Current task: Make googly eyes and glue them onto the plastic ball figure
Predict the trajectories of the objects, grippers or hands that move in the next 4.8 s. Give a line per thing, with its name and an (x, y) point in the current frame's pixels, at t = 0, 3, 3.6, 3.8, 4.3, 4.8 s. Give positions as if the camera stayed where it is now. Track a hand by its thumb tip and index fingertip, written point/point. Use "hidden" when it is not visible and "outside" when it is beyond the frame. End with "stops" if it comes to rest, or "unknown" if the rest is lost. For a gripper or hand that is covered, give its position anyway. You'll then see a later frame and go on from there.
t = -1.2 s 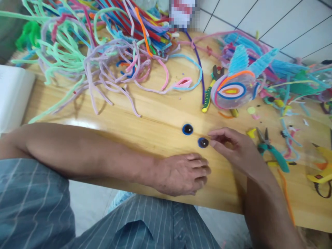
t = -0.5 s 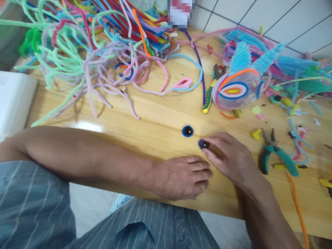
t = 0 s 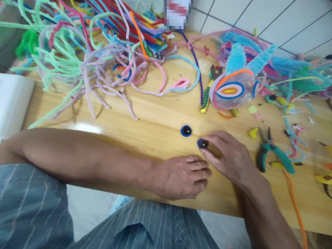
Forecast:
black dome pupil: (204, 144) (204, 135) (204, 134) (205, 135) (221, 132) hidden
blue eye backing disc: (201, 144) (203, 136) (201, 135) (202, 136) (203, 134) (210, 138)
left hand: (199, 194)/(205, 182) (202, 154)/(207, 155) (186, 134)/(185, 127) (186, 131)/(185, 126) (185, 130)/(188, 120) (189, 142)/(191, 134)
right hand: (204, 147)/(202, 141) (212, 136)/(211, 129) (203, 139)/(202, 132) (204, 138)/(201, 134) (213, 135)/(212, 125) (209, 139)/(208, 139)

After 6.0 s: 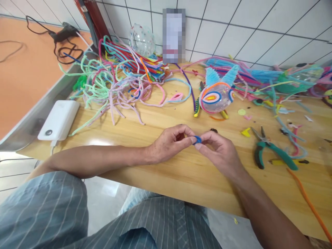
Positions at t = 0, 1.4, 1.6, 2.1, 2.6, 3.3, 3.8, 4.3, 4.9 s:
black and blue googly eye: hidden hidden (182, 127) (182, 127) (182, 127) (182, 127) (182, 127) (201, 135) (186, 126)
left hand: (198, 140)/(193, 142) (198, 140)/(193, 141) (197, 141)/(191, 143) (197, 144)/(191, 145) (198, 146)/(188, 148) (192, 166)/(196, 149) (194, 149)/(198, 142) (201, 135)/(200, 135) (249, 175)/(265, 150)
right hand: (196, 144)/(198, 144) (198, 143)/(201, 145) (198, 142)/(200, 144) (197, 143)/(197, 145) (199, 145)/(200, 147) (263, 156)/(264, 160) (286, 166)/(292, 171) outside outside

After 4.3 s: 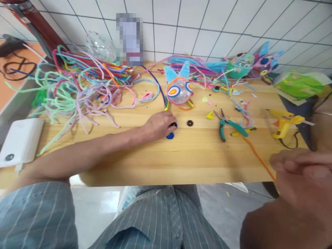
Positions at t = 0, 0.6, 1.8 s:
black and blue googly eye: (174, 125) (158, 120) (158, 120)
left hand: (174, 125)/(174, 126) (208, 147)/(216, 125) (222, 181)/(228, 159)
right hand: (293, 158)/(286, 162) (268, 159)/(269, 157) (248, 197)/(235, 174)

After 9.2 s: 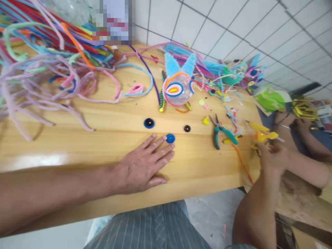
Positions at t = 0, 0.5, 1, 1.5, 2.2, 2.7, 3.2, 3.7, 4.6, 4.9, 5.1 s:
black dome pupil: (187, 129) (187, 129) (187, 129) (187, 139) (166, 154) (168, 151) (168, 150) (166, 152) (176, 154) (174, 139) (171, 138)
yellow hot glue gun: (263, 133) (254, 135) stops
left hand: (167, 180)/(172, 154) (166, 180)/(171, 156) (165, 179)/(169, 156) (166, 162)/(166, 166) (164, 155)/(161, 162) (165, 155)/(164, 160) (167, 159)/(163, 161) (166, 157)/(158, 161) (166, 164)/(165, 164) (162, 166)/(168, 151) (163, 165)/(167, 151)
right hand: (254, 138)/(269, 146) (197, 131)/(195, 127) (190, 130)/(187, 130) (189, 140)/(188, 137) (167, 155)/(167, 153) (169, 151)/(170, 147) (170, 150)/(171, 148) (170, 156)/(166, 150) (176, 154)/(176, 151) (176, 140)/(175, 136) (174, 140)/(171, 137)

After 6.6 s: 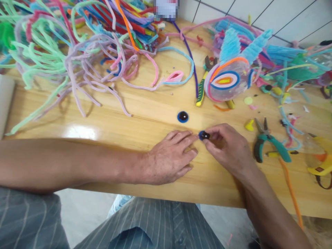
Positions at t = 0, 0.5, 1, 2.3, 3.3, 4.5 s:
yellow hot glue gun: (325, 156) (325, 156) (325, 156) (325, 156) (325, 156) outside
left hand: (191, 163)/(195, 152) (192, 164)/(194, 152) (190, 164)/(193, 152) (190, 165)/(195, 153) (193, 167)/(195, 168) unknown
right hand: (208, 138)/(205, 134) (208, 138)/(204, 134) (208, 140)/(205, 135) (209, 139)/(206, 135) (242, 159)/(247, 171) outside

